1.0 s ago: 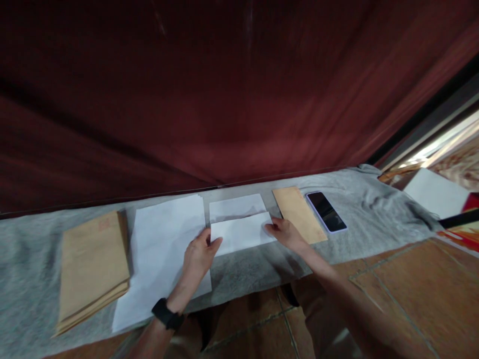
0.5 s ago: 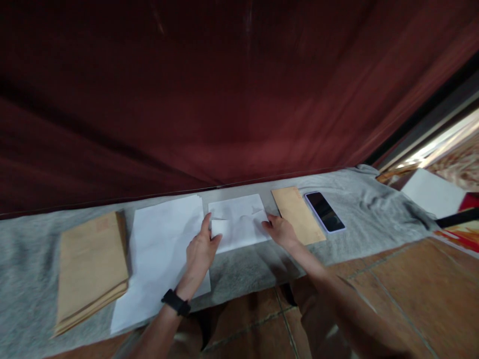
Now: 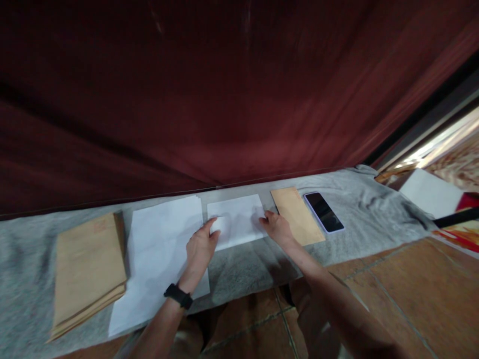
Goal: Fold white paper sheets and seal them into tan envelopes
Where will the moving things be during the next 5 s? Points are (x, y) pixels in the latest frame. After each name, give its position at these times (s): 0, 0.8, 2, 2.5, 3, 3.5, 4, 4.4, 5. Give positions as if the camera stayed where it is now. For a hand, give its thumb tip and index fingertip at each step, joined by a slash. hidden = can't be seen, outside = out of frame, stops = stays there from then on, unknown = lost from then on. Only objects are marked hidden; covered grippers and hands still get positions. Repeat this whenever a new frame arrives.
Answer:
left hand: (216, 232)/(214, 220) (216, 222)/(213, 215) (217, 222)/(214, 214) (218, 222)/(216, 213) (219, 221)/(215, 212) (218, 222)/(218, 211) (235, 225)/(231, 212) stops
right hand: (262, 219)/(265, 221) (260, 212)/(263, 213) (259, 207)/(261, 203) (239, 218)/(239, 208) (237, 223)/(238, 209) (237, 223)/(238, 209) (243, 218)/(244, 205) (248, 213)/(250, 201) (245, 213)/(246, 201)

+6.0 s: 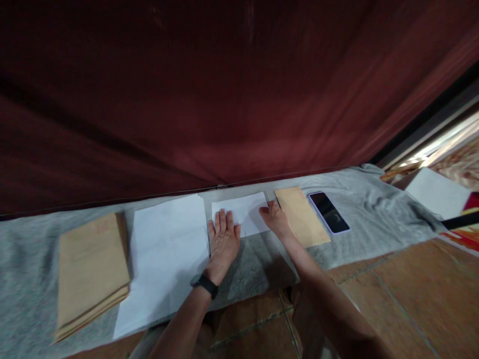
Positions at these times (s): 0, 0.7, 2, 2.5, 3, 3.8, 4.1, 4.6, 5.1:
folded white paper sheet: (242, 216) (248, 214) (246, 234) stops
left hand: (236, 227)/(230, 213) (237, 226)/(222, 216) (234, 240)/(236, 229) (245, 231)/(234, 215) (257, 256)/(254, 236) (271, 292)/(267, 260) (266, 288)/(267, 261) (245, 240)/(240, 222) (241, 231)/(229, 217)
right hand: (263, 210)/(263, 209) (258, 229)/(255, 224) (240, 237)/(235, 222) (251, 224)/(251, 209) (252, 224)/(253, 209) (233, 232)/(229, 220) (240, 222)/(237, 210) (246, 222)/(244, 209) (254, 224)/(256, 209)

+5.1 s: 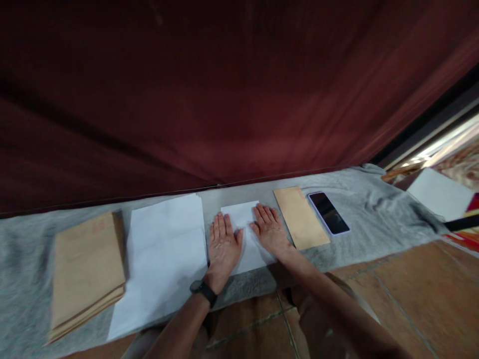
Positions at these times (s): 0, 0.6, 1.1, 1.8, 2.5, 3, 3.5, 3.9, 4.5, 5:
folded white paper sheet: (246, 234) (245, 236) (232, 223) (237, 220) (243, 236) stops
left hand: (239, 231)/(227, 217) (232, 230)/(226, 218) (221, 219)/(217, 214) (229, 224)/(220, 208) unknown
right hand: (253, 224)/(254, 209) (253, 225)/(252, 213) (237, 256)/(225, 230) (250, 236)/(233, 241) (248, 236)/(249, 217) (252, 235)/(249, 219) (261, 227)/(259, 213) (261, 227)/(259, 214) (250, 225)/(247, 213) (252, 221)/(251, 208)

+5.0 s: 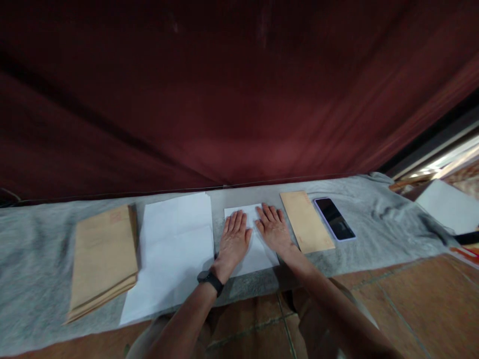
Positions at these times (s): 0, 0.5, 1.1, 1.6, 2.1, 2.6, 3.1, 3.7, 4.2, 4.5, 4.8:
left hand: (249, 231)/(246, 216) (270, 262)/(261, 238) (249, 261)/(246, 239) (247, 261)/(239, 237) (247, 260)/(240, 237) (257, 263)/(255, 242) (259, 262)/(254, 240) (256, 252)/(253, 231) (247, 243)/(243, 225) (244, 229)/(236, 214) (244, 228)/(237, 212)
right hand: (258, 222)/(258, 209) (258, 223)/(258, 209) (247, 240)/(244, 225) (263, 236)/(264, 219) (262, 249)/(264, 229) (269, 231)/(267, 228) (266, 231)/(268, 238) (263, 229)/(258, 221) (252, 232)/(251, 217) (252, 230)/(253, 215) (258, 225)/(257, 212)

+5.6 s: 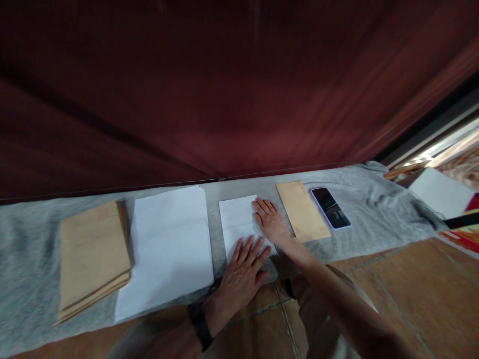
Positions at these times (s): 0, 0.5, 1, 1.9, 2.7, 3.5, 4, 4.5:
left hand: (266, 272)/(271, 250) (265, 282)/(265, 256) (253, 268)/(242, 239) (245, 246)/(238, 226) (242, 245)/(236, 226) (257, 241)/(257, 224) (245, 240)/(239, 222) (262, 226)/(268, 217)
right hand: (257, 215)/(254, 203) (246, 238)/(240, 221) (255, 241)/(252, 222) (255, 250)/(253, 232) (252, 248)/(249, 230) (264, 237)/(260, 223) (259, 241)/(256, 224) (245, 256)/(245, 236)

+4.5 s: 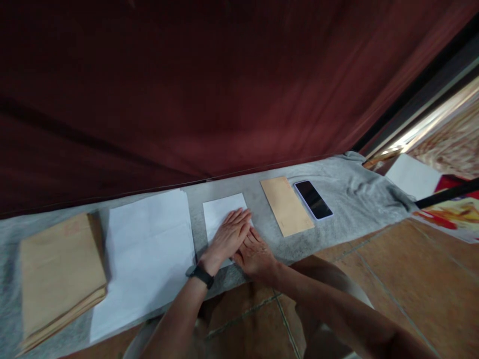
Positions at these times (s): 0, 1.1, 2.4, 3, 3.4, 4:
left hand: (247, 224)/(253, 215) (233, 215)/(229, 199) (232, 231)/(228, 211) (229, 235)/(216, 219) (231, 227)/(229, 210) (212, 216)/(206, 204)
right hand: (231, 256)/(231, 237) (228, 288)/(225, 278) (240, 243)/(240, 222) (246, 235)/(248, 217) (238, 225)/(235, 212) (247, 209)/(246, 200)

